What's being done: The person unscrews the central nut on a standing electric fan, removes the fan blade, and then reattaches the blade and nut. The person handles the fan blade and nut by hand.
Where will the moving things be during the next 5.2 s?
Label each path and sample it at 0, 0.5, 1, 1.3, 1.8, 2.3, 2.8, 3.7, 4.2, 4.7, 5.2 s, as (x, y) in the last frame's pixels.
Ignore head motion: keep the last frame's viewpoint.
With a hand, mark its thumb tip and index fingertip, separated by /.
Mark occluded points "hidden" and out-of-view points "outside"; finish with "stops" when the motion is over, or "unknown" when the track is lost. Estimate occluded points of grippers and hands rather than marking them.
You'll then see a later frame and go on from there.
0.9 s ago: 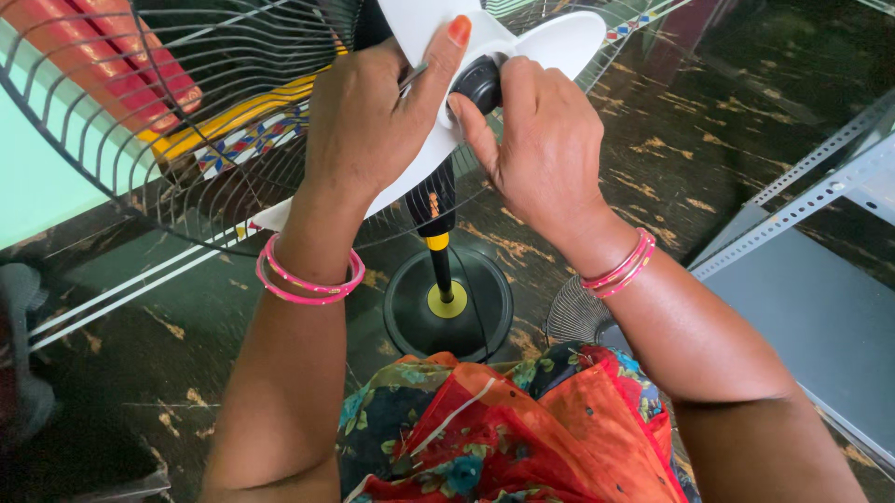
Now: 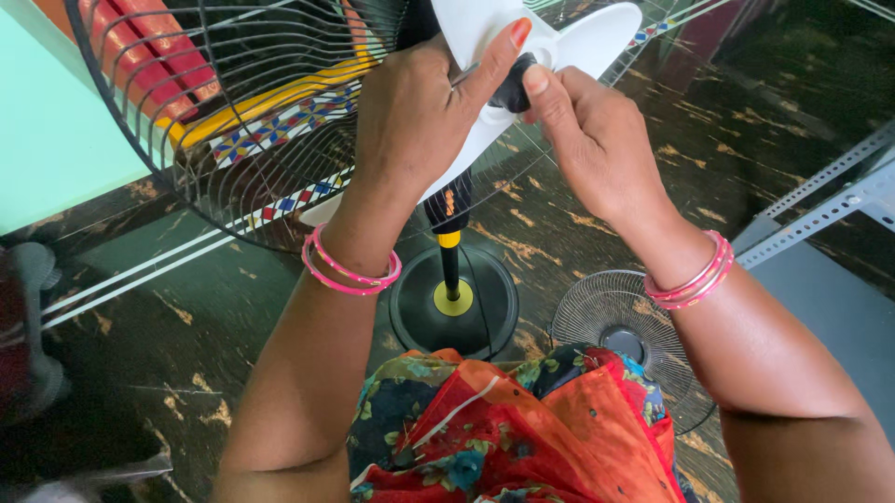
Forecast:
black fan nut: (515, 84) (541, 75) (536, 74) (523, 75) (523, 77) (536, 64) (537, 61) (534, 63) (520, 66) stops
white fan blade: (492, 63) (511, 52) (498, 74) (496, 75) (497, 50) (497, 29) (486, 45) (492, 104) (499, 79) (481, 152) (409, 185)
yellow-handled screwdriver: (461, 77) hidden hidden hidden hidden hidden hidden hidden (465, 74) (454, 247) (449, 335)
left hand: (517, 44)/(479, 73) (531, 57)/(515, 40) (525, 46)/(497, 60) (527, 36)/(491, 68) (526, 33)/(495, 60) (522, 34)/(498, 48) (511, 37)/(492, 53) (510, 45)/(466, 102) (512, 42)/(492, 74) (454, 139)/(435, 138) (426, 279)/(436, 292)
right hand: (524, 91)/(547, 123) (509, 85)/(548, 96) (509, 109)/(563, 109) (510, 113)/(565, 101) (563, 54)/(544, 109) (519, 62)/(542, 92) (512, 65)/(547, 83) (511, 89)/(544, 53) (564, 105)/(573, 112) (551, 198)/(548, 199) (505, 259)/(510, 264)

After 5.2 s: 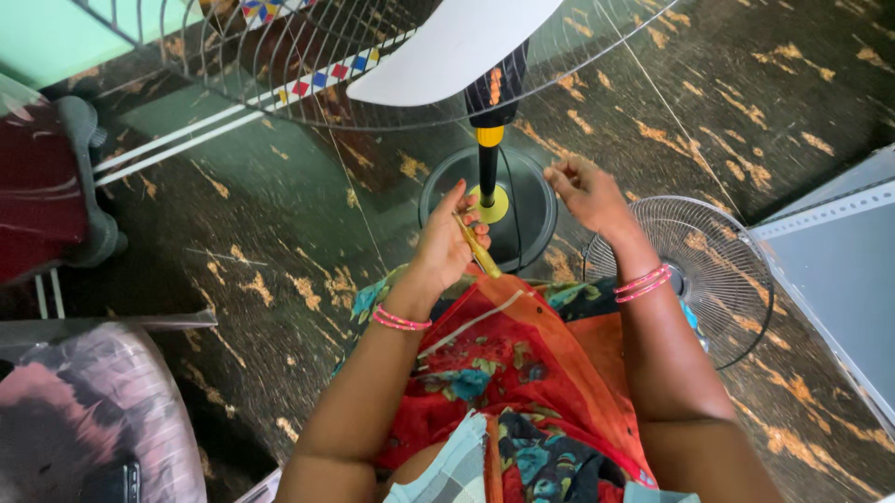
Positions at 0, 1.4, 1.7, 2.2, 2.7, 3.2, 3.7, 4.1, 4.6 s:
black power cord: (515, 210) (425, 200) (369, 127) (456, 194) (535, 151) (371, 183) (440, 173) (392, 181) (396, 154)
yellow-handled screwdriver: (475, 246) hidden (302, 167) (431, 230) (438, 242) (447, 258) (452, 243) (456, 228) (351, 228)
left hand: (459, 184)/(468, 199) (388, 204)/(378, 211) (327, 165)/(326, 179) (453, 173)/(466, 179) (509, 205)/(515, 208) (410, 203)/(441, 229) (537, 197)/(536, 180) (437, 194)/(465, 202) (289, 181)/(324, 173)
right hand: (551, 172)/(556, 179) (555, 193)/(560, 191) (550, 213)/(555, 210) (475, 205)/(474, 202) (595, 118)/(543, 149) (510, 220)/(507, 222) (496, 172)/(505, 198) (492, 234)/(480, 192) (502, 156)/(495, 165)

